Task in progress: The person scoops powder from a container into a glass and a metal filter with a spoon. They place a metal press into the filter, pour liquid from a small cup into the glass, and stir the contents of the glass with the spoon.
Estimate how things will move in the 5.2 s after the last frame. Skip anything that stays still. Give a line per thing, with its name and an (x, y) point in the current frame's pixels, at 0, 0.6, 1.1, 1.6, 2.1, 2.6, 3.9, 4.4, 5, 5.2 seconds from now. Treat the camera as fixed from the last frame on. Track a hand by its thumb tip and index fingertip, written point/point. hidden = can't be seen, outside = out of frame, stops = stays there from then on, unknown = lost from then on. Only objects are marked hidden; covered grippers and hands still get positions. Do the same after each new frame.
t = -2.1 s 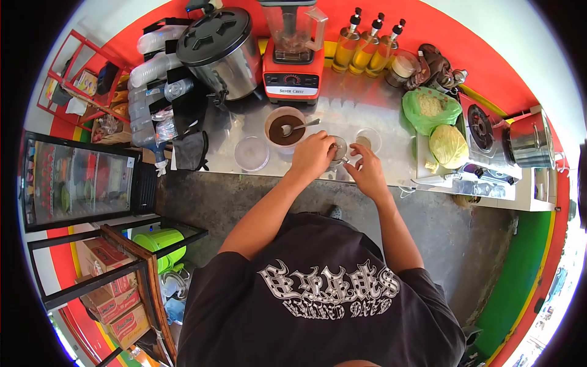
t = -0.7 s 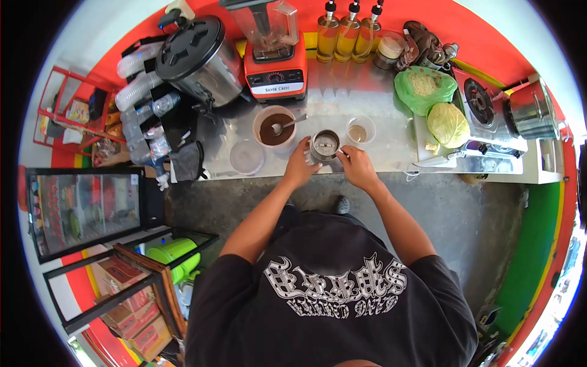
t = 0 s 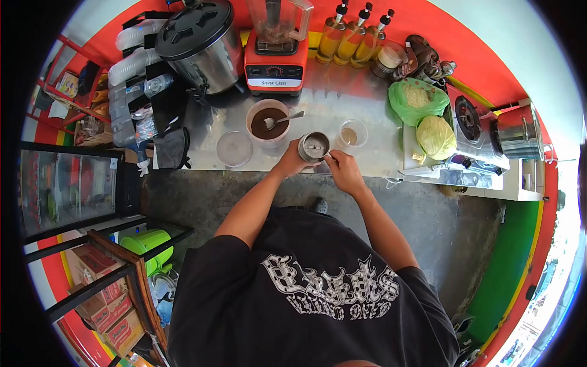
metal coffee filter cup: (315, 147) (327, 144) (331, 142) (344, 131) (341, 138) (333, 137) (324, 137) (326, 136) stops
glass of dark coffee: (309, 155) (313, 153) (314, 150) (323, 143) hidden hidden (306, 149) (307, 149) (312, 149) (312, 148)
metal filter press: (315, 148) (326, 146) (330, 142) (335, 140) (340, 138) (329, 138) (323, 138) (323, 140) hidden hidden
left hand: (318, 163)/(318, 140) (328, 162)/(327, 131) (330, 163)/(330, 127) (340, 159)/(336, 120) (344, 163)/(342, 120) (338, 161)/(337, 122) (327, 160)/(324, 122) (326, 164)/(324, 129) (329, 162)/(325, 129) (331, 161)/(326, 128)
right hand: (327, 153)/(332, 154) (345, 153)/(351, 154) (346, 152)/(350, 156) (363, 138)/(366, 152) (367, 145)/(372, 147) (351, 151)/(357, 158) (339, 149)/(349, 158) (342, 147)/(347, 162) stops

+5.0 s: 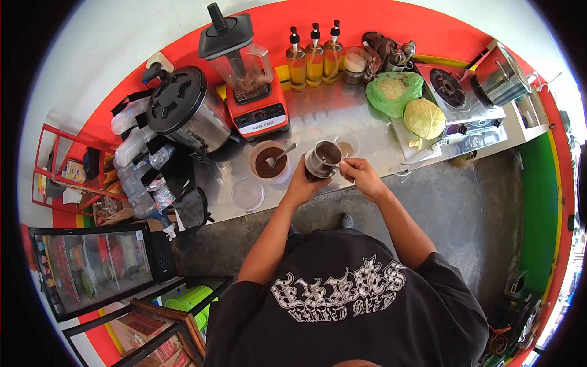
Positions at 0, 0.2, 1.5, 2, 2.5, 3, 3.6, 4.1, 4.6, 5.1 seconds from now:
metal coffee filter cup: (325, 157) (324, 157) (310, 159) (313, 154) (315, 152) (315, 154) (304, 156) (306, 163) (301, 176) (291, 169)
metal filter press: hidden hidden (310, 159) (313, 156) (313, 156) (314, 156) (304, 157) (304, 164) (298, 177) (292, 172)
left hand: (332, 179)/(319, 151) (332, 178)/(319, 150) (328, 171)/(316, 145) (326, 171)/(312, 142) (327, 172)/(312, 144) (329, 169)/(314, 140) (322, 167)/(308, 141) (320, 176)/(299, 143) (311, 191)/(287, 158) (308, 184)/(289, 157)
right hand: (339, 159)/(343, 173) (339, 159)/(343, 172) (327, 164)/(338, 166) (330, 158)/(341, 165) (331, 154)/(337, 168) (332, 158)/(342, 167) (325, 157)/(339, 161) (324, 167)/(335, 173) (319, 175)/(330, 179) (311, 166)/(322, 169)

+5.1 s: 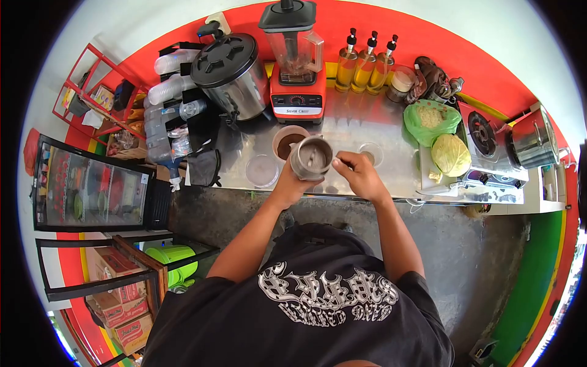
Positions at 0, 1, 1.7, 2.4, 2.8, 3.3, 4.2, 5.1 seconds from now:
metal coffee filter cup: (312, 157) (309, 149) (311, 150) (338, 134) (358, 133) (410, 155) (392, 170) (377, 178)
glass of dark coffee: hidden hidden hidden (325, 155) (337, 155) (341, 167) stops
metal filter press: (312, 160) (313, 152) (318, 154) hidden hidden hidden (386, 173) hidden
left hand: (323, 178)/(313, 146) (327, 170)/(320, 138) (331, 171)/(323, 138) (340, 170)/(332, 134) (350, 172)/(345, 137) (347, 181)/(344, 152) (346, 179)/(339, 154) (342, 180)/(330, 152)
right hand: (332, 159)/(341, 167) (329, 158)/(340, 166) (336, 156)/(345, 167) (365, 145)/(363, 163) (384, 149)/(382, 167) (418, 170)/(410, 182) (388, 181)/(383, 184) (358, 165)/(372, 140)

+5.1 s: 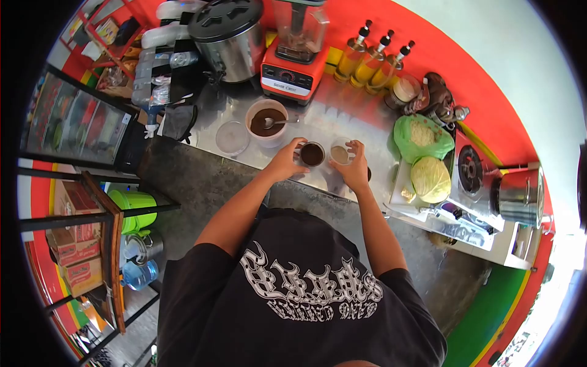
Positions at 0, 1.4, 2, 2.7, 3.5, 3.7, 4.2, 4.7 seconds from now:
small clear plastic cup: (341, 152) (333, 149) (331, 147) (332, 142) (335, 140) (332, 144) stops
right hand: (330, 159)/(352, 138) (333, 155)/(335, 132) (333, 152)/(332, 131) (337, 147)/(336, 125) (338, 142)/(341, 120) (335, 151)/(337, 127) (334, 154)/(334, 132) (336, 148)/(337, 126)

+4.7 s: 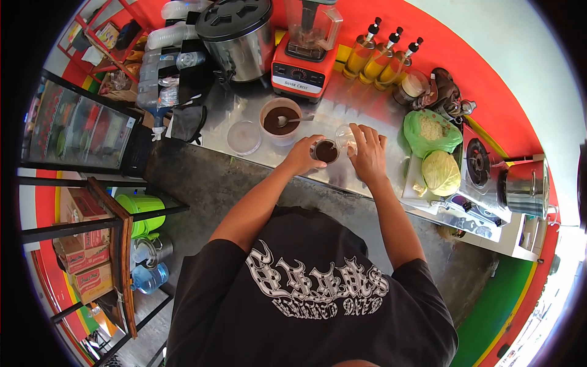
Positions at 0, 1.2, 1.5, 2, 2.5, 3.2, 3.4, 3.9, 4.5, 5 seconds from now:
metal spoon: (293, 120) (293, 120) (295, 120) (293, 123) (294, 125) (343, 160) stops
left hand: (322, 164)/(323, 135) (278, 137)/(277, 120) (269, 142)/(269, 128) (270, 154)/(277, 139) (282, 165)/(296, 141) (316, 166)/(321, 138) (318, 163)/(323, 135) (318, 160)/(322, 137) stops
right hand: (352, 145)/(352, 123) (327, 135)/(343, 111) (303, 120)/(309, 113) (303, 128)/(300, 124) (304, 139)/(303, 133) (357, 165)/(356, 163) (347, 163)/(348, 159) (348, 157)/(346, 157) (356, 158)/(355, 156) (347, 157)/(346, 156)

